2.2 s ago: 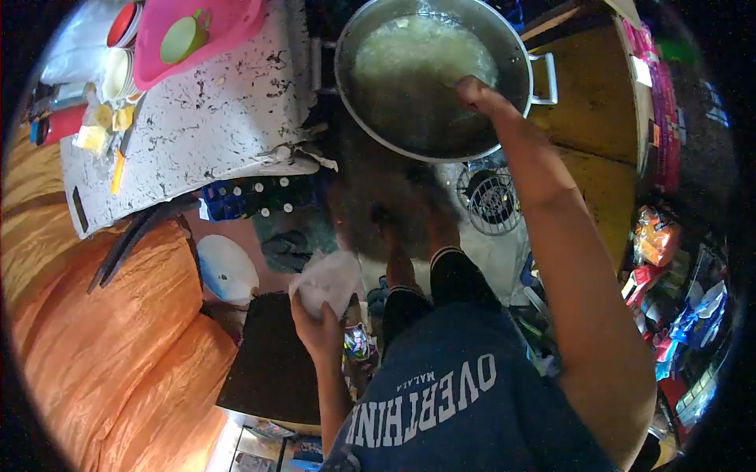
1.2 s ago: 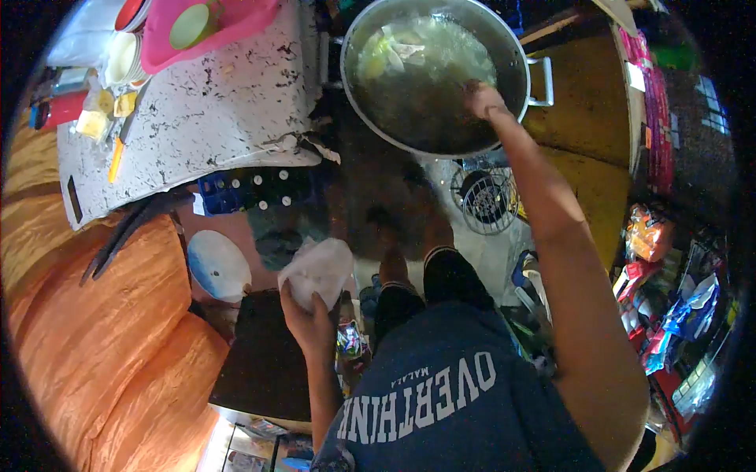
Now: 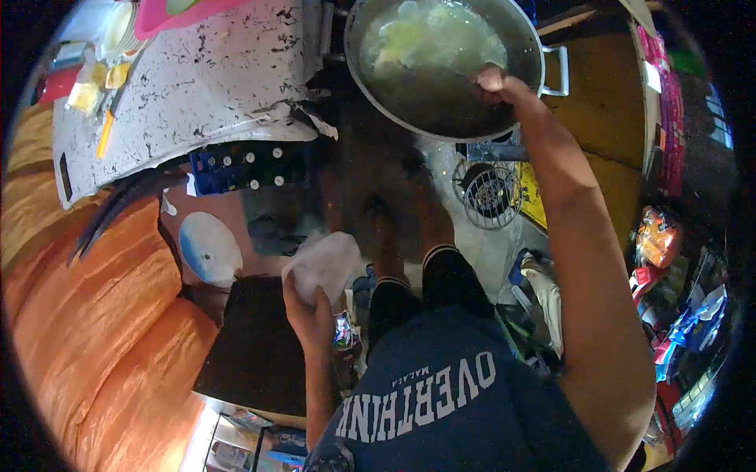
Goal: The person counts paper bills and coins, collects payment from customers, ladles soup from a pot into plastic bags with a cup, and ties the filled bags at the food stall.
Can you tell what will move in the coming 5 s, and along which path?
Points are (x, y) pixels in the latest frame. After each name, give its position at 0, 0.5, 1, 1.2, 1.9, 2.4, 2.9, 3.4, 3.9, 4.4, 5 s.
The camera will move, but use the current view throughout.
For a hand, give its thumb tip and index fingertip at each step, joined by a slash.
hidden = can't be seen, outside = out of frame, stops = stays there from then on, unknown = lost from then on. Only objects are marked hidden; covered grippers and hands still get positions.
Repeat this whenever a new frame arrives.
long metal ladle: (461, 74) (455, 64) (483, 48) (485, 30) (435, 81) (440, 75) (467, 78) (481, 86) (480, 75) (449, 63) (454, 69)
clear plastic bag: (323, 265) (324, 263) (323, 263) (323, 263) (320, 270) (329, 259) (337, 265) (340, 270) (336, 265) (341, 253) (331, 252)
right hand: (470, 82)/(474, 88) (480, 74)/(478, 72) (507, 70)/(500, 64) (526, 77)/(524, 73) (453, 88)/(453, 93) (468, 89)/(468, 96) (502, 96)/(500, 95) (521, 100)/(514, 97) (520, 94)/(515, 89) (470, 73)/(476, 75) (472, 72)/(469, 70)

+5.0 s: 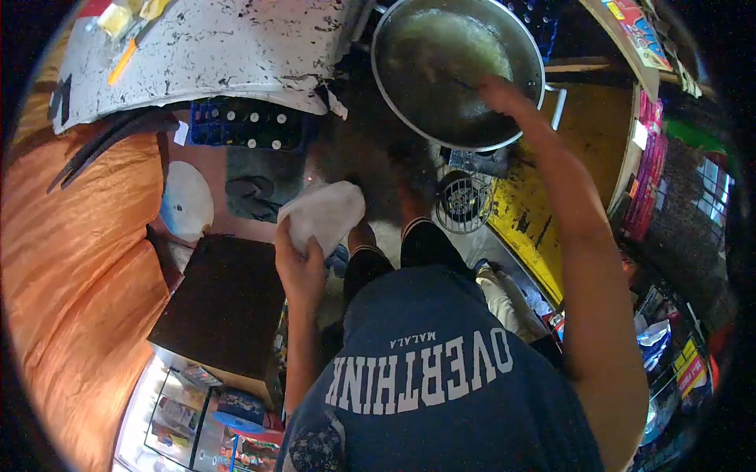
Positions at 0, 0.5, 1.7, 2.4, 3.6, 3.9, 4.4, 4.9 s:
long metal ladle: (462, 84) (453, 90) (534, 123) (547, 124) (447, 88) (454, 87) (443, 79) (453, 81)
clear plastic bag: (323, 216) (316, 218) (431, 52) (480, 72) (330, 171) (316, 181) (334, 171) (335, 167)
left hand: (310, 240)/(288, 217) (304, 242)/(283, 218) (414, 58)/(419, 37) (504, 57)/(504, 45) (318, 185)/(297, 141) (306, 198)/(287, 152) (322, 193)/(298, 144) (325, 187)/(301, 135)
right hand: (477, 91)/(475, 88) (469, 97)/(468, 103) (565, 177)/(559, 166) (579, 184)/(574, 159) (464, 100)/(461, 103) (474, 104)/(474, 114) (448, 90)/(450, 95) (472, 100)/(468, 104)

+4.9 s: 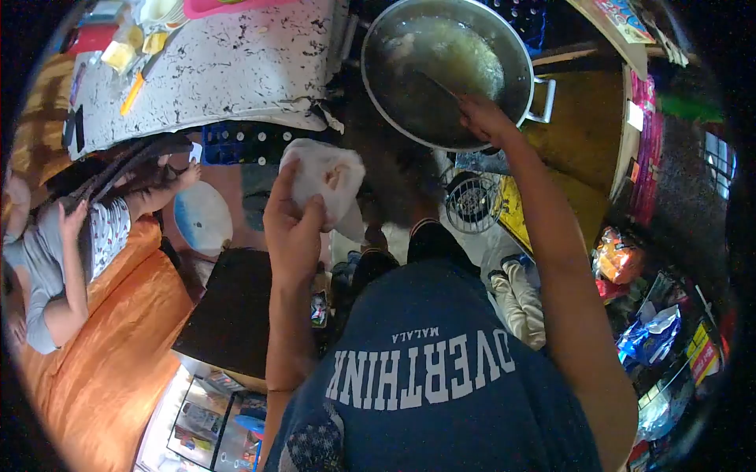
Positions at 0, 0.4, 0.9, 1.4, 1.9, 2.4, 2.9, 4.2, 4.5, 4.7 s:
long metal ladle: (439, 86) (485, 91) (545, 87) (547, 100) (528, 107) (542, 116) (560, 132) (574, 250) (561, 280) (574, 265)
clear plastic bag: (325, 181) (405, 112) (467, 56) (465, 54) (484, 47) (497, 50) (515, 50) (572, 185) (551, 217) (532, 213)
left hand: (317, 198)/(294, 156) (398, 121)/(382, 70) (464, 43)/(458, 20) (477, 41)/(477, 3) (468, 52)/(477, 27) (461, 23)/(461, 11) (480, 20)/(476, 15) (561, 140)/(566, 155) (542, 183)/(545, 194) (520, 187)/(523, 195)
right hand: (459, 102)/(456, 107) (511, 119)/(506, 113) (580, 158)/(571, 139) (582, 158)/(573, 134) (543, 164)/(537, 142) (545, 193)/(551, 166) (549, 202)/(560, 177) (549, 320)/(560, 302) (544, 348)/(551, 332) (561, 344)/(567, 322)

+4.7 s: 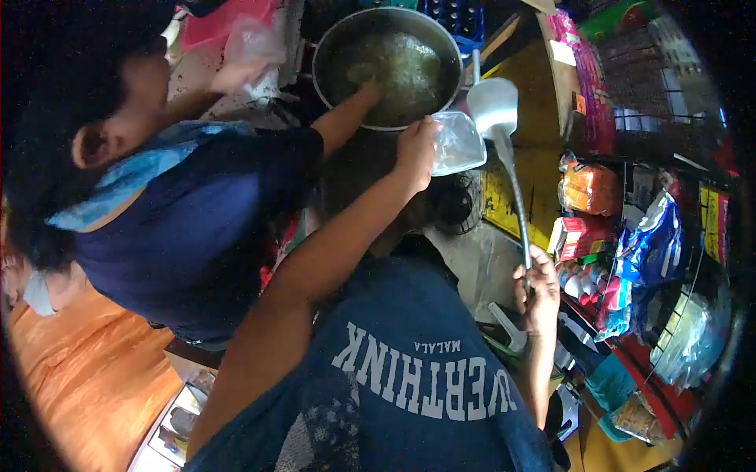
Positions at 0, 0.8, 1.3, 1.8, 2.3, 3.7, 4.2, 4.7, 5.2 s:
long metal ladle: (513, 177) (451, 75) (434, 83) (374, 96) (402, 113) (414, 73) (424, 74) (455, 34) (450, 54)
clear plastic bag: (455, 143) (421, 195) (418, 193) (405, 198) (413, 199) (414, 174) (403, 109) (379, 43) (394, 23)
left hand: (431, 119)/(441, 129) (394, 174)/(405, 180) (387, 173)/(400, 176) (373, 181)/(384, 184) (382, 182)/(391, 189) (376, 158)/(391, 161) (364, 93)/(381, 95) (348, 29)/(360, 32) (359, 9)/(374, 7)
right hand: (531, 273)/(532, 247) (461, 101)/(464, 94) (446, 110)/(447, 104) (383, 115)/(383, 112) (426, 122)/(421, 120) (425, 90)/(423, 91) (446, 89)/(440, 85) (502, 67)/(488, 56) (492, 107)/(481, 81)

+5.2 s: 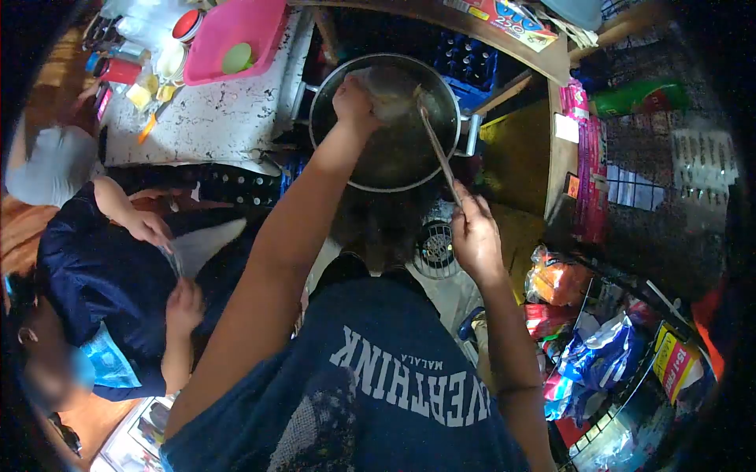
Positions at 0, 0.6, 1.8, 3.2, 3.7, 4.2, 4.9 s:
long metal ladle: (435, 144) (437, 132) (262, 28) stops
clear plastic bag: (387, 93) (341, 105) (290, 124) (301, 93) (289, 91) (280, 101) (293, 94)
green plastic cup: (237, 58) (237, 58) (209, 61) (376, 89) (383, 88) (372, 88) (354, 88)
left hand: (352, 76)/(370, 72) (308, 93)/(322, 91) (270, 118)/(290, 117) (267, 83)/(284, 82) (257, 83)/(274, 79) (242, 97)/(256, 93) (259, 86)/(274, 86)
right hand: (464, 212)/(459, 182) (450, 175)/(447, 155) (238, 56)/(245, 50) (392, 102)/(391, 104) (385, 102)/(388, 98) (355, 101)/(363, 99) (375, 102)/(376, 109)

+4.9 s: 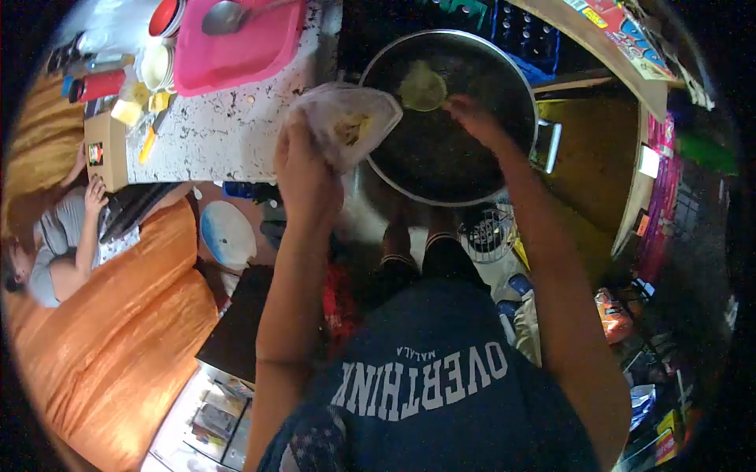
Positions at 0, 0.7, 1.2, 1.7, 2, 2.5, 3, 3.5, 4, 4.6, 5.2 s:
clear plastic bag: (350, 123) (448, 102) (451, 102) (420, 93) (399, 93) (405, 95) (450, 119) (446, 132) (451, 142) (442, 131) (408, 110)
green plastic cup: (423, 90) (469, 106) (486, 95) (473, 92) (464, 87) (485, 93) (471, 70) (453, 122) (476, 138) (505, 134) (454, 102)
left hand: (292, 116)/(315, 106) (427, 64)/(441, 77) (424, 73)/(421, 88) (388, 61)/(393, 80) (364, 63)/(368, 86) (370, 63)/(377, 68) (420, 79)/(429, 85) (433, 98)/(440, 110) (425, 115)/(423, 105) (412, 86)/(418, 103) (358, 76)/(374, 101)
right hand: (444, 102)/(442, 108) (489, 140)/(490, 131) (503, 137)/(502, 134) (486, 104)/(488, 103) (465, 91)/(469, 87) (501, 115)/(497, 119) (493, 113)/(483, 118) (468, 150)/(471, 144) (486, 186)/(486, 181) (516, 165)/(515, 169) (458, 106)/(460, 99)

